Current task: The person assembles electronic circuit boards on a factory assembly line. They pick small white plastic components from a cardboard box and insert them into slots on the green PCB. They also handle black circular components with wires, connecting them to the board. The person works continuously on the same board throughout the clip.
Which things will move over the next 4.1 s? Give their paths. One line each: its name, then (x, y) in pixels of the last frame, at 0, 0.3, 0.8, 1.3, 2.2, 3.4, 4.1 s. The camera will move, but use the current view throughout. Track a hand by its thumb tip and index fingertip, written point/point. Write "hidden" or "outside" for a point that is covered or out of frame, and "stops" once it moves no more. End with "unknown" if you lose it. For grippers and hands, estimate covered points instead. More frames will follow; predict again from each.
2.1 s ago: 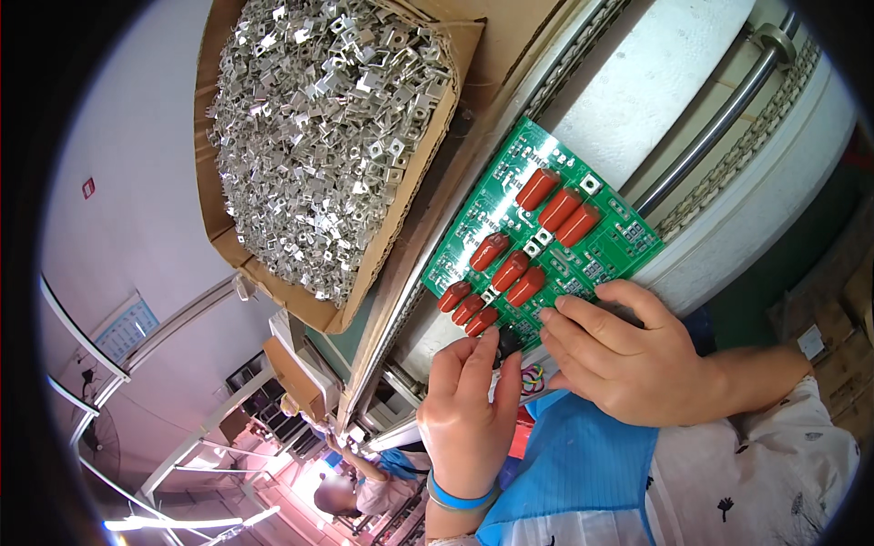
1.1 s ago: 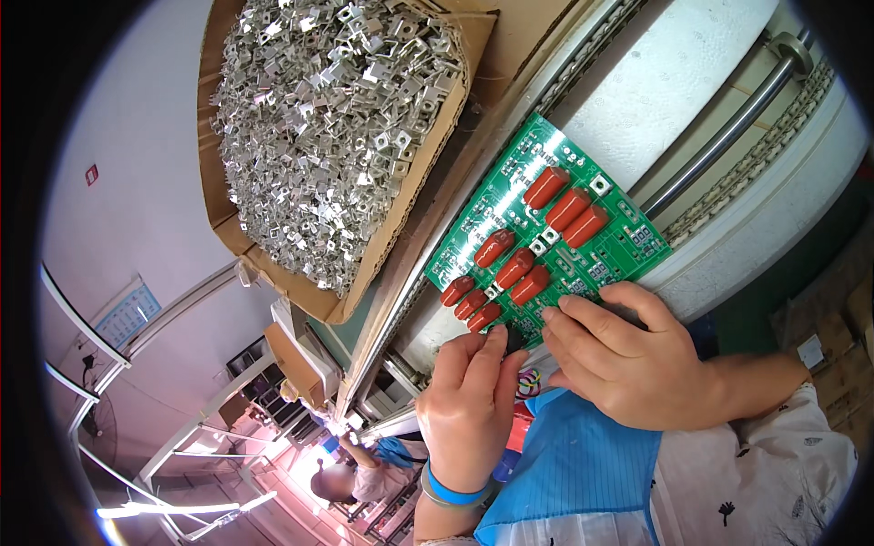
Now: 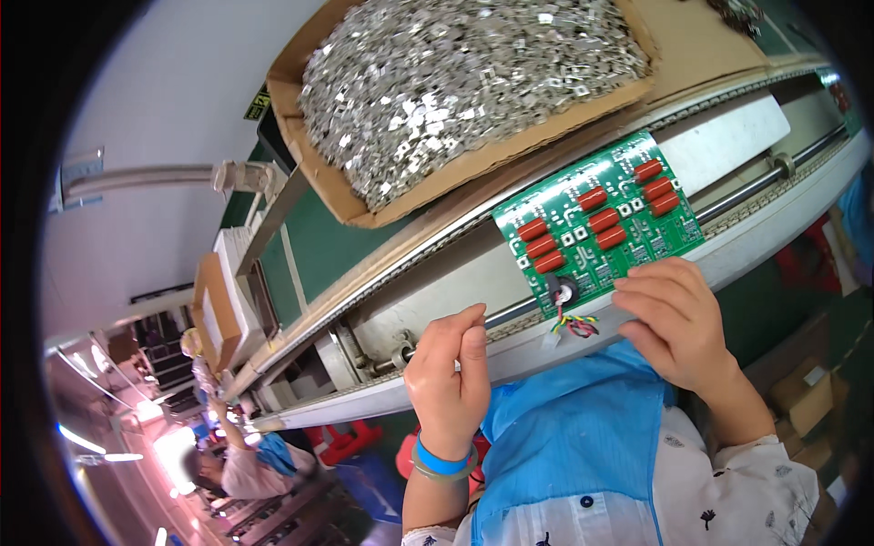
black round component with colored wires: hidden hidden hidden hidden (730, 16) (592, 370) (631, 348)
left hand: (471, 324)/(477, 311) (511, 345)/(520, 322) (534, 350)/(545, 320) (515, 348)/(527, 317) (510, 331)/(507, 307) (592, 396)/(588, 325) (608, 371)/(608, 323)
right hand: (623, 326)/(624, 300) (632, 300)/(625, 282) (568, 357)/(585, 309) (560, 345)/(561, 306) (732, 25)/(738, 18) (602, 371)/(594, 345) (628, 369)/(619, 343)

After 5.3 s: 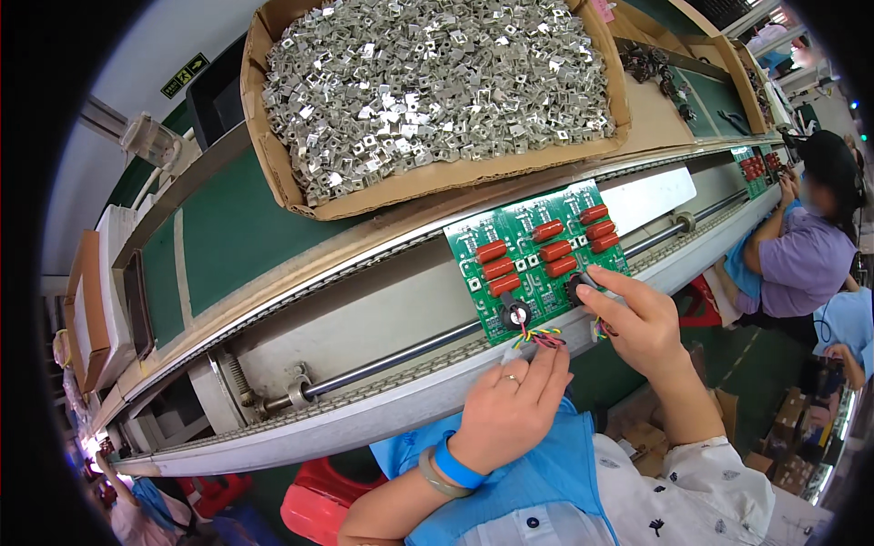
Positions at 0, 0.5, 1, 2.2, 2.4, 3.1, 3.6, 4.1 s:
left hand: (557, 381)/(562, 351) (548, 367)/(560, 339) stops

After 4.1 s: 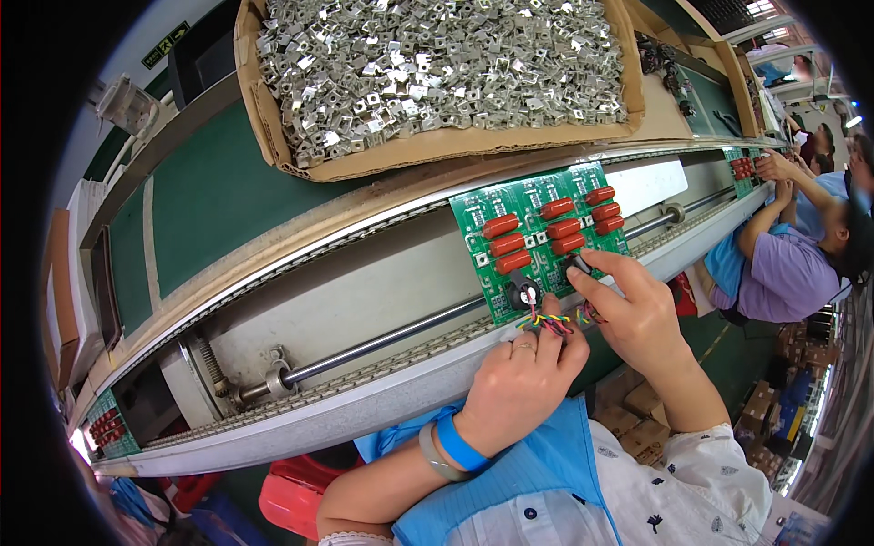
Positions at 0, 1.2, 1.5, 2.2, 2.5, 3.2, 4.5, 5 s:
green circuit board with red capacitors: (544, 238) (544, 238) (544, 238) (544, 238) (548, 226) (684, 177) hidden hidden
left hand: (552, 349)/(562, 327) (525, 313)/(548, 268) (526, 312)/(547, 275) (357, 303)/(364, 280) (350, 309)/(361, 288) (380, 306)/(380, 288) (346, 336)/(342, 322) (125, 407)/(131, 424)
right hand: (592, 301)/(578, 272) (601, 314)/(605, 305) (601, 318)/(605, 307) (456, 426)/(459, 385) (397, 351)/(442, 282) (618, 182)/(641, 190) unknown

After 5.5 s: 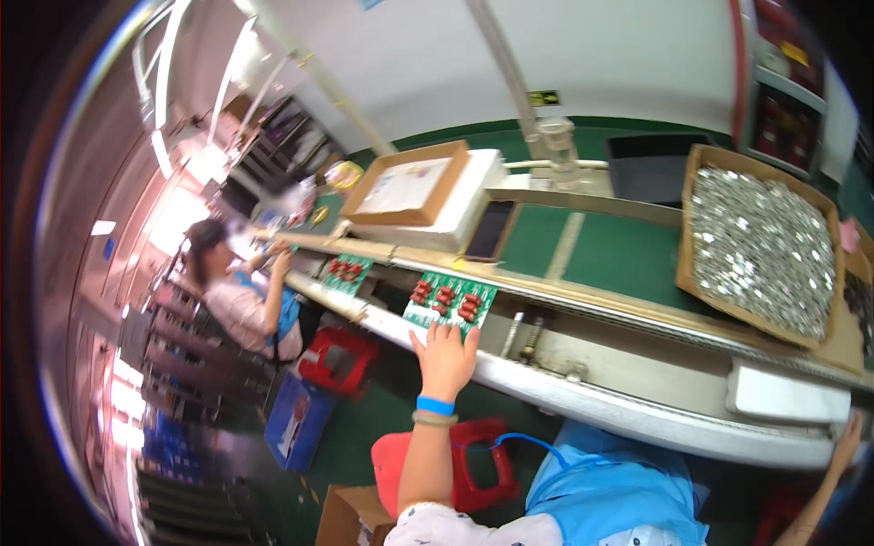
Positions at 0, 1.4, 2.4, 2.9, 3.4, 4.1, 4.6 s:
green circuit board with red capacitors: (449, 303) (706, 381) stops
small square metal terminal: hidden (779, 275) (693, 356) (691, 357) (693, 372) stops
small square metal terminal: hidden hidden (780, 242) (686, 319) (663, 365) (672, 365) hidden
left hand: (479, 331)/(462, 330) (750, 262)/(753, 256) (770, 248)/(773, 242) (676, 323)/(689, 313) (654, 370)/(662, 361) (674, 338)/(678, 330) (737, 283)/(733, 273)

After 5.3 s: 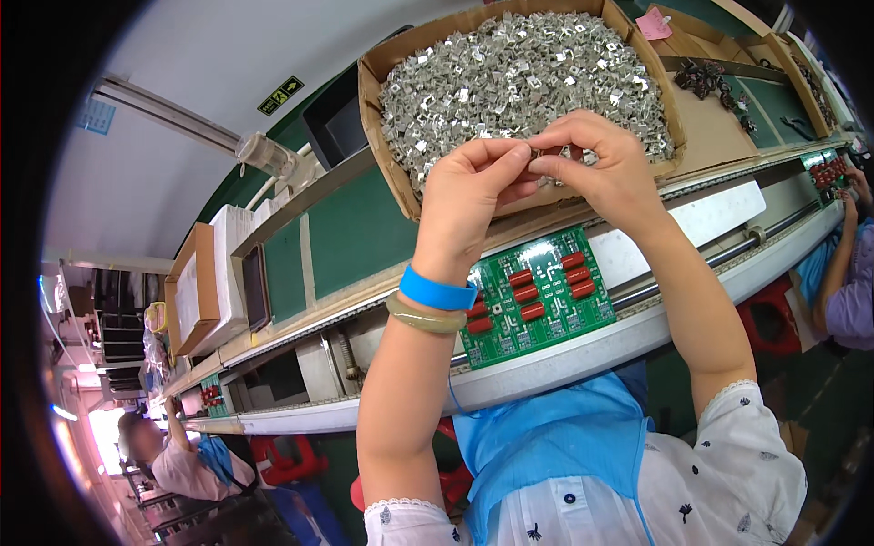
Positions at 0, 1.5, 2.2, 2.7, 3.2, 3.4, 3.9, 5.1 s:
small square metal terminal: (537, 154) (547, 290) stops
small square metal terminal: (527, 153) (510, 302) stops
small square metal terminal: hidden hidden hidden (530, 168) (583, 157) (596, 214) (592, 265) (584, 276)
small square metal terminal: hidden hidden hidden (521, 172) (520, 165) (514, 160) (546, 272) (644, 254)
left hand: (520, 148)/(528, 144) (504, 311)/(505, 297) (492, 200)/(490, 191) (516, 178)/(511, 168) (517, 176)/(509, 165) (512, 171)/(507, 158) (537, 282)/(540, 261) (446, 321)/(424, 292)
right hand: (541, 161)/(534, 142) (563, 288)/(540, 245) (546, 179)/(544, 173) (537, 170)/(539, 165) (592, 165)/(576, 149) (606, 222)/(594, 207) (604, 275)/(590, 250) (697, 145)/(696, 140)

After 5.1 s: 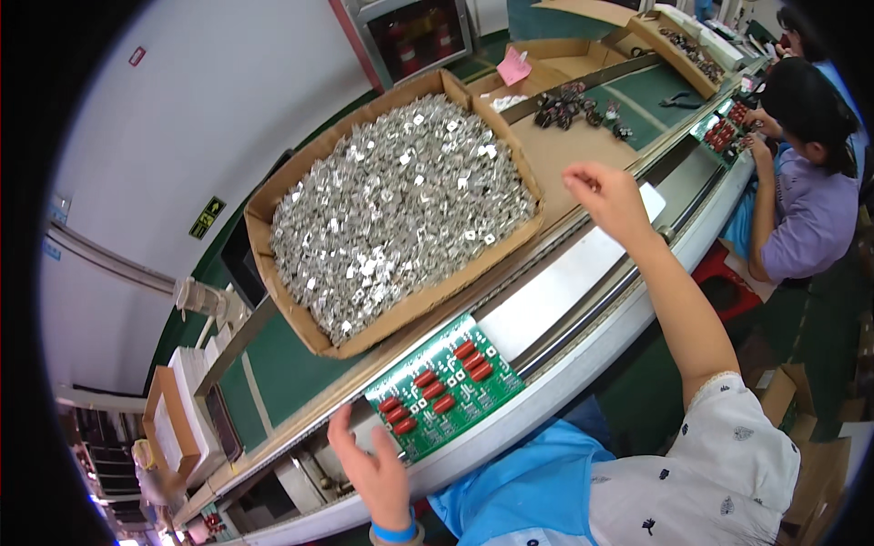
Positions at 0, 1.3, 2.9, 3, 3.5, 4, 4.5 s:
green circuit board with red capacitors: (441, 388) (504, 336) (511, 338) stops
black round component with colored wires: hidden (564, 99) (516, 434) (517, 436) (525, 431) (511, 389) (502, 388)
left hand: (378, 427)/(353, 407) (438, 396)/(435, 370) (499, 440)/(517, 401) (500, 440)/(518, 402) (519, 438)/(528, 407) (508, 440)/(489, 417) (517, 441)/(493, 416)
right hand: (566, 184)/(566, 178) (573, 88)/(570, 85) (529, 456)/(518, 452) (530, 459)/(517, 453) (547, 447)/(527, 438) (533, 401)/(514, 391) (527, 400)/(502, 386)

